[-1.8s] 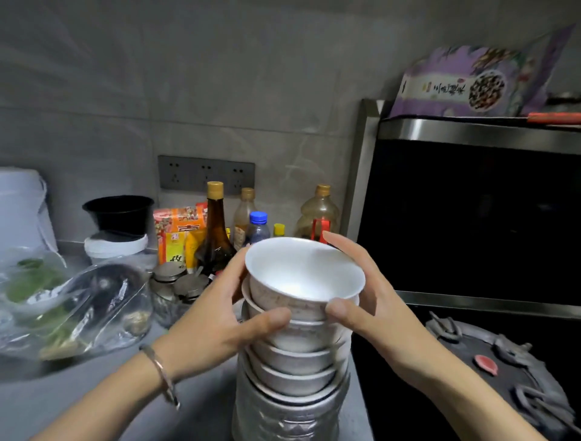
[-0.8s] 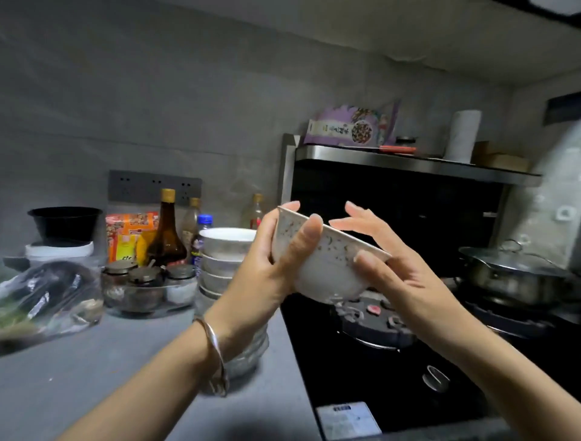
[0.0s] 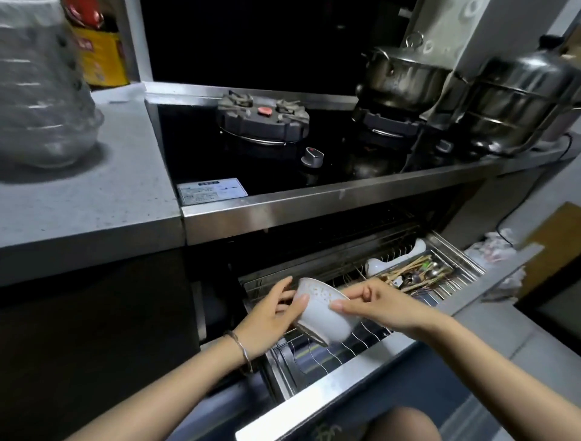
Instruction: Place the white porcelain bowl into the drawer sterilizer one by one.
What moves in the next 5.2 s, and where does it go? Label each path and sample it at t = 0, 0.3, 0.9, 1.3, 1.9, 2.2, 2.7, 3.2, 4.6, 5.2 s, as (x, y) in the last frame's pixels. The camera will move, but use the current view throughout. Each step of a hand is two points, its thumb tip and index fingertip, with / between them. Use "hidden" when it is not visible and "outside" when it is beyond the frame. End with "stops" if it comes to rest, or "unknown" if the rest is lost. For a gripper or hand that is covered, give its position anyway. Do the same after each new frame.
white porcelain bowl: (324, 311) (307, 302) (276, 315) stops
white porcelain bowl: outside outside outside outside outside outside outside outside (323, 272) (309, 292)
left hand: (306, 298)/(297, 279) (284, 332)/(266, 284) (279, 341)/(257, 287) (279, 342)/(259, 289) (329, 288)/(325, 261) (271, 132)/(274, 93) outside outside (321, 257)/(304, 237) (287, 326)/(273, 283)
right hand: (331, 307)/(324, 317) (310, 288)/(308, 294) (273, 295)/(273, 301) (273, 297)/(275, 306) (338, 232)/(331, 223) (300, 105)/(284, 87) outside outside (331, 269)/(320, 270) (311, 280)/(310, 284)

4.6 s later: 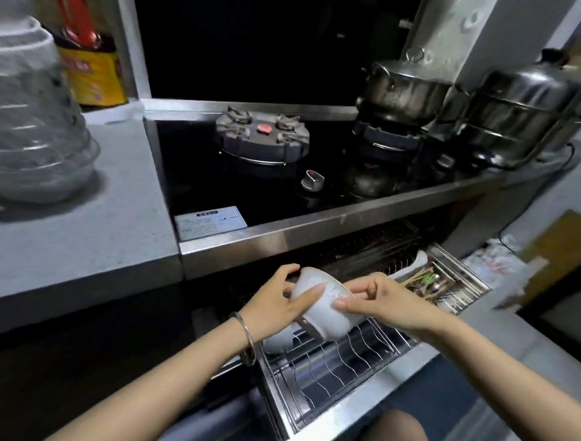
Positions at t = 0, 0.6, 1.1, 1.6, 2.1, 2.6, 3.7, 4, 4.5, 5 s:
white porcelain bowl: (324, 305) (311, 315) (296, 321) stops
white porcelain bowl: outside outside outside outside outside outside outside outside (201, 33) (358, 287)
left hand: (322, 288)/(305, 263) (288, 349)/(274, 304) (286, 348)/(275, 306) (286, 349)/(276, 308) (297, 336)/(290, 303) (265, 227)/(271, 170) outside outside (172, 7)/(163, 8) (357, 268)/(343, 257)
right hand: (332, 303)/(321, 302) (313, 300)/(311, 305) (293, 303)/(294, 306) (288, 312)/(287, 314) (312, 304)/(311, 300) (309, 180)/(295, 162) outside outside (222, 53)/(222, 46) (363, 288)/(356, 288)

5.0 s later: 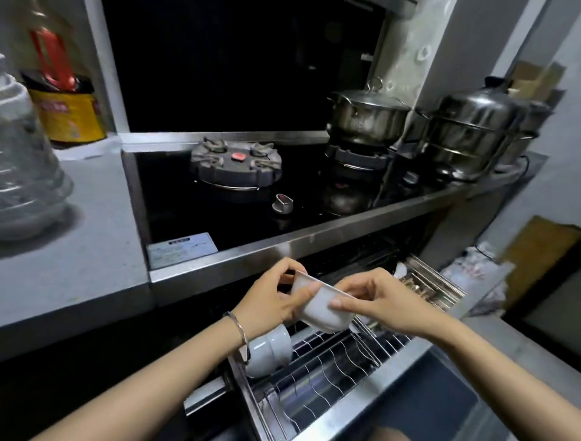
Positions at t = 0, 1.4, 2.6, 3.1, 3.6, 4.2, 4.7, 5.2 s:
white porcelain bowl: (323, 303) (305, 326) (294, 336) (293, 341) stops
white porcelain bowl: outside outside outside outside outside outside outside (174, 158)
left hand: (321, 284)/(311, 275) (285, 359)/(280, 322) (289, 352)/(287, 323) (317, 288)/(321, 257) (44, 134)/(55, 92) outside outside (146, 121)/(147, 147)
right hand: (328, 303)/(323, 304) (310, 312)/(310, 317) (313, 344)/(299, 335) (335, 265)/(325, 244) (137, 166)/(128, 107) outside outside (178, 151)/(182, 161)

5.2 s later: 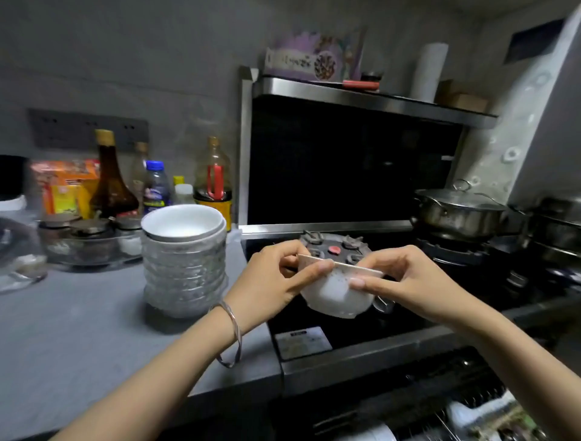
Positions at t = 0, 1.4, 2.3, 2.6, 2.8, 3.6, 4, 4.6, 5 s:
white porcelain bowl: (339, 286) (430, 437) outside outside outside outside stops
left hand: (330, 265)/(313, 272) outside/(399, 427) outside/(391, 428) outside/(391, 425) outside/(390, 426) (462, 424)/(452, 371) (327, 306)/(324, 253) (179, 242)/(170, 206) (176, 236)/(169, 233)
right hand: (349, 286)/(345, 289) (434, 419)/(428, 423) (399, 434)/(392, 436) outside/(395, 440) outside/(397, 439) (454, 365)/(444, 338) (360, 286)/(352, 253) (211, 239)/(215, 214) (195, 235)/(200, 228)

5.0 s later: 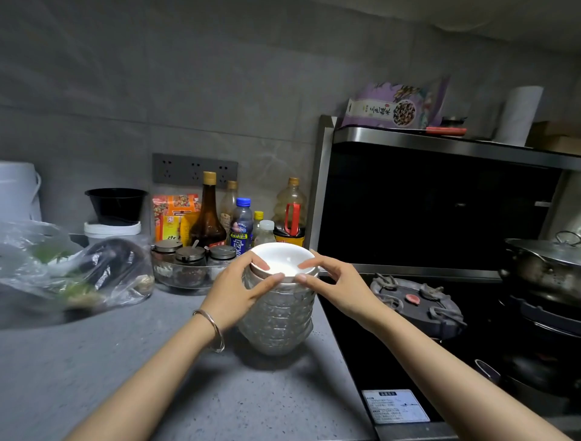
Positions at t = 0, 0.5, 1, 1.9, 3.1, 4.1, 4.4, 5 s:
white porcelain bowl: (283, 262) (378, 291) outside outside outside outside stops
left hand: (282, 277)/(269, 271) (381, 276)/(355, 280) outside outside outside outside (454, 374)/(440, 319) (282, 288)/(259, 248)
right hand: (295, 275)/(296, 268) (385, 296)/(372, 285) outside outside outside outside (468, 358)/(455, 321) (303, 288)/(307, 256)

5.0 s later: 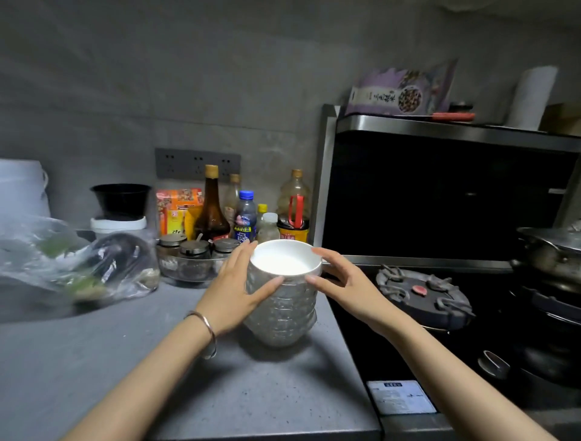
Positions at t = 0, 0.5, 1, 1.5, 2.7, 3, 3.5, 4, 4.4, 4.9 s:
white porcelain bowl: (285, 262) (285, 255) (388, 282) outside outside outside outside outside outside outside
left hand: (282, 279)/(260, 240) (282, 267)/(268, 238) (398, 274)/(362, 268) outside outside outside outside outside outside (458, 350)/(440, 293)
right hand: (304, 278)/(308, 247) (298, 269)/(302, 245) (420, 298)/(409, 288) outside outside outside outside outside outside (485, 336)/(470, 310)

